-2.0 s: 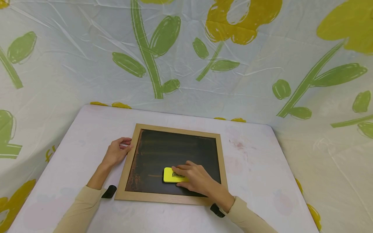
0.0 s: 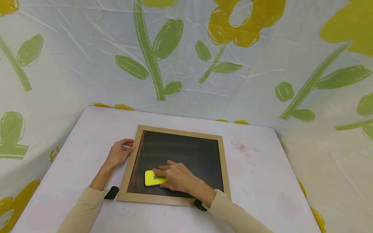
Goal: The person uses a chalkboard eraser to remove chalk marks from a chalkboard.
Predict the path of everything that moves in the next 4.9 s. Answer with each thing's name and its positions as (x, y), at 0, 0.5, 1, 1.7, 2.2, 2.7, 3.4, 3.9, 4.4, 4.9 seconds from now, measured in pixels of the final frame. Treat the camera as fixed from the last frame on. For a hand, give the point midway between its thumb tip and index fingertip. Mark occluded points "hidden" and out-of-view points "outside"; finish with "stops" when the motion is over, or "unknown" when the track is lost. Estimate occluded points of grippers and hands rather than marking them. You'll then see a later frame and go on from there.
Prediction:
yellow chalkboard eraser: (157, 177) (168, 178) (180, 178) (186, 179) (196, 179) (203, 171) (218, 162) (228, 155) (236, 152) (244, 150)
right hand: (162, 179) (172, 180) (184, 181) (190, 181) (200, 181) (206, 174) (222, 164) (233, 157) (243, 154) (251, 152)

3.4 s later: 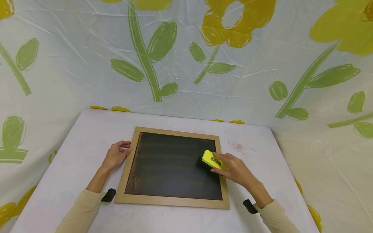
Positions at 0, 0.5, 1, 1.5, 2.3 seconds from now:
yellow chalkboard eraser: (214, 161) (225, 155) (233, 151) (241, 149) (241, 150)
right hand: (219, 163) (230, 157) (240, 153) (247, 151) (248, 151)

